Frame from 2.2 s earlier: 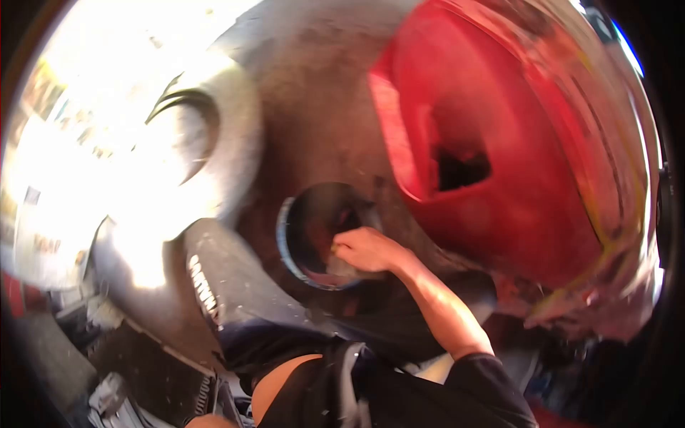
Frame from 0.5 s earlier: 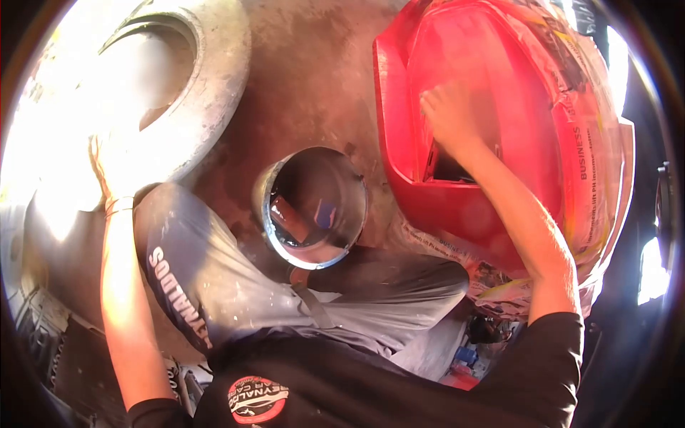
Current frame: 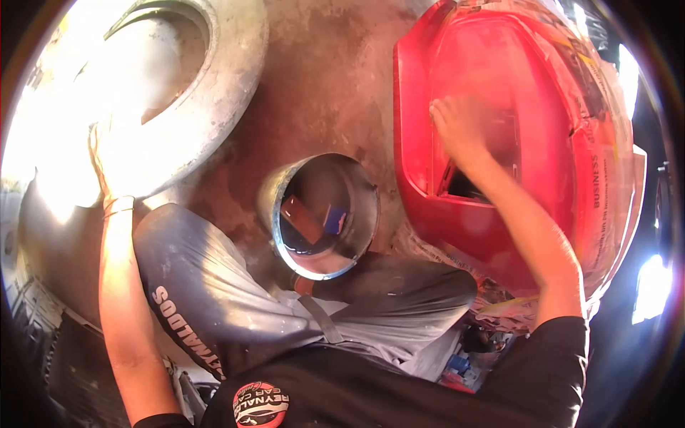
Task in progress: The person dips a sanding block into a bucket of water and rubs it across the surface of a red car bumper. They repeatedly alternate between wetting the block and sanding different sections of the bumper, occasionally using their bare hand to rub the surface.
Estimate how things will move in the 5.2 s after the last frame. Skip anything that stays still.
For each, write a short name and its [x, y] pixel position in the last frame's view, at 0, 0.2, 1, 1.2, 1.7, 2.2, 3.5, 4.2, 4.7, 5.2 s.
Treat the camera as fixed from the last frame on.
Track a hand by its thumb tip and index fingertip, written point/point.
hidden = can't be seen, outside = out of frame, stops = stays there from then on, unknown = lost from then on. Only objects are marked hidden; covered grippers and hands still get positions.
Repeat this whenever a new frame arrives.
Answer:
left hand: [126, 126]/[121, 121] [127, 128]/[123, 117] [266, 192]/[238, 171] [296, 195]/[277, 179] [328, 149]/[321, 134] [380, 184]/[366, 167] [507, 72]/[494, 46] [536, 60]/[525, 36] [498, 77]/[487, 50] [482, 65]/[469, 41]
right hand: [439, 123]/[433, 105] [444, 98]/[444, 80] [313, 204]/[305, 196] [320, 193]/[313, 189] [324, 194]/[315, 187] [380, 181]/[375, 170] [347, 162]/[352, 147] [352, 153]/[363, 138] [335, 157]/[348, 149] [332, 173]/[344, 155]

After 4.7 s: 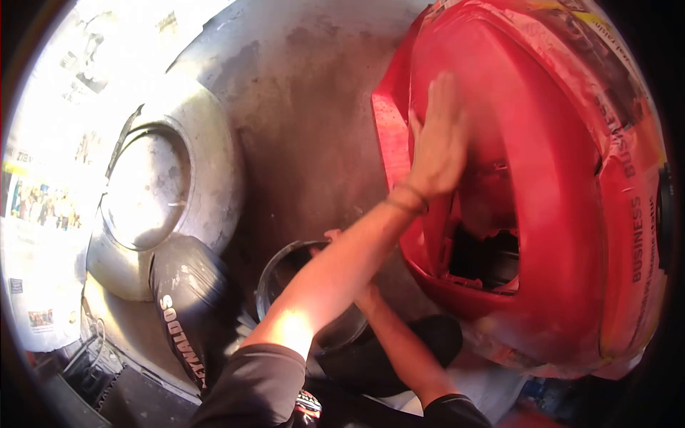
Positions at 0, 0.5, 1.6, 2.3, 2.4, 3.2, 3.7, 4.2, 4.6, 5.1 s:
small gray-green sanding block: hidden hidden hidden hidden hidden [440, 223] [433, 230] [461, 186] [466, 183] hidden
left hand: [467, 111]/[447, 73] [446, 100]/[426, 68] [433, 196]/[423, 153] [445, 183]/[430, 143] [443, 212]/[427, 172] [443, 234]/[439, 189] [437, 239]/[439, 197] [457, 200]/[469, 154] [461, 197]/[472, 150] [500, 161]/[476, 106]

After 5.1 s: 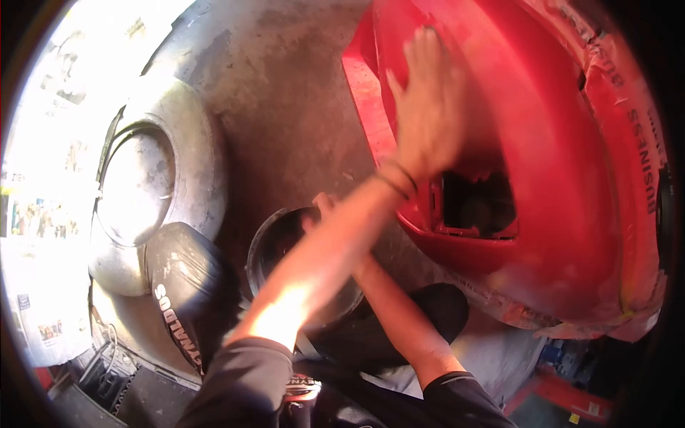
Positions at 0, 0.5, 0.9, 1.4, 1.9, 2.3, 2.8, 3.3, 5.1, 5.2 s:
small gray-green sanding block: hidden hidden hidden hidden hidden hidden [437, 12] [316, 217] hidden hidden
left hand: [471, 90]/[436, 41] [486, 94]/[451, 52] [494, 99]/[456, 56] [476, 56]/[434, 21] [482, 63]/[462, 23] [519, 43]/[497, 1] [444, 21]/[443, 10] [312, 232]/[320, 230] [488, 20]/outside [465, 12]/outside

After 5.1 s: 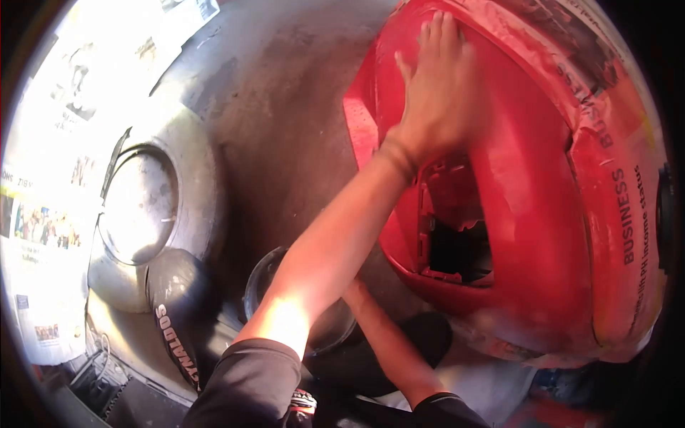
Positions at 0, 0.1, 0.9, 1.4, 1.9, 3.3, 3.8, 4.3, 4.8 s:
small gray-green sanding block: hidden hidden hidden hidden hidden hidden hidden [336, 184] [329, 249]
left hand: [482, 78]/[457, 30] [460, 68]/[436, 25] [425, 134]/[401, 96] [399, 113]/[384, 81] [406, 104]/[385, 71] [491, 104]/[476, 67] [409, 131]/[386, 102] [332, 189]/[348, 177] [322, 231]/[338, 240]
right hand: [309, 264]/[310, 240] [303, 267]/[312, 236] [307, 259]/[311, 241] [306, 259]/[314, 241] [304, 261]/[314, 244] [312, 252]/[310, 240] [303, 260]/[310, 242] [307, 258]/[312, 235] [333, 252]/[327, 233]

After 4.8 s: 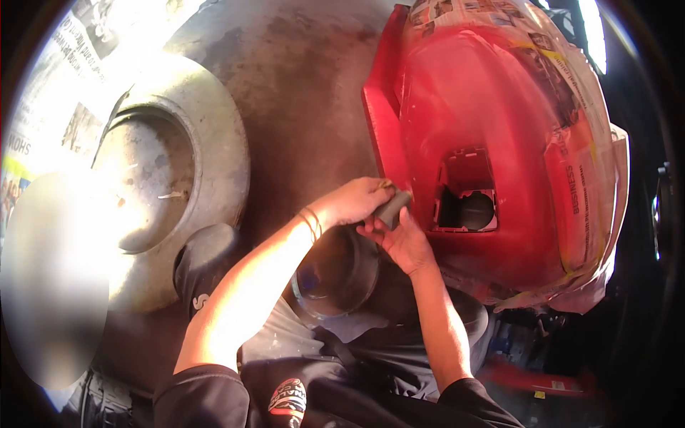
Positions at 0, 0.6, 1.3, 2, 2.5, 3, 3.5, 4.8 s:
left hand: [389, 193]/[394, 201] [341, 164]/[332, 153] [299, 149]/[285, 151] [311, 153]/[299, 156] [313, 160]/[301, 160] [312, 165]/[301, 163] [308, 160]/[298, 159] [324, 157]/[314, 154]
right hand: [403, 208]/[384, 196] [319, 266]/[320, 243] [365, 122]/[353, 114] [435, 129]/[430, 103] [433, 133]/[425, 108] [441, 85]/[434, 64] [454, 82]/[446, 60] [462, 72]/[468, 51]

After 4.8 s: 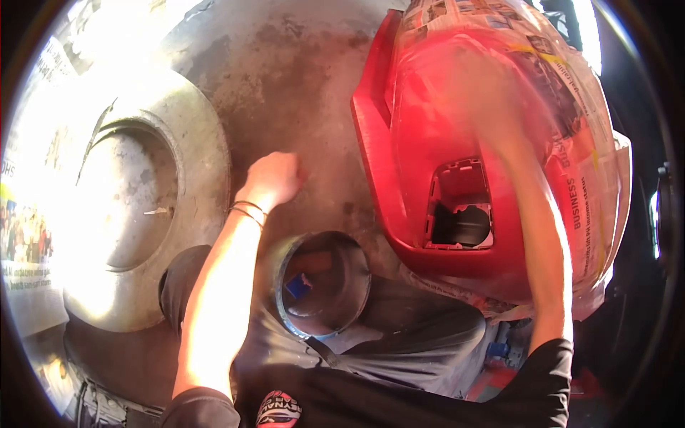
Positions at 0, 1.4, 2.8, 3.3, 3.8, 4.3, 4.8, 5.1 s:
small gray-green sanding block: hidden [471, 129] hidden [404, 103] [402, 159] [407, 165] [395, 188] [364, 237]
left hand: [309, 174]/[299, 170] [317, 131]/[315, 129] [305, 141]/[304, 132] [304, 139]/[304, 130] [301, 143]/[299, 135] [300, 146]/[297, 139] [310, 178]/[305, 163] [376, 263]/[385, 217]
right hand: [456, 79]/[463, 57] [495, 142]/[479, 121] [416, 96]/[413, 83] [415, 118]/[414, 103] [411, 164]/[403, 149] [414, 167]/[406, 155] [404, 200]/[399, 180] [386, 252]/[376, 242]

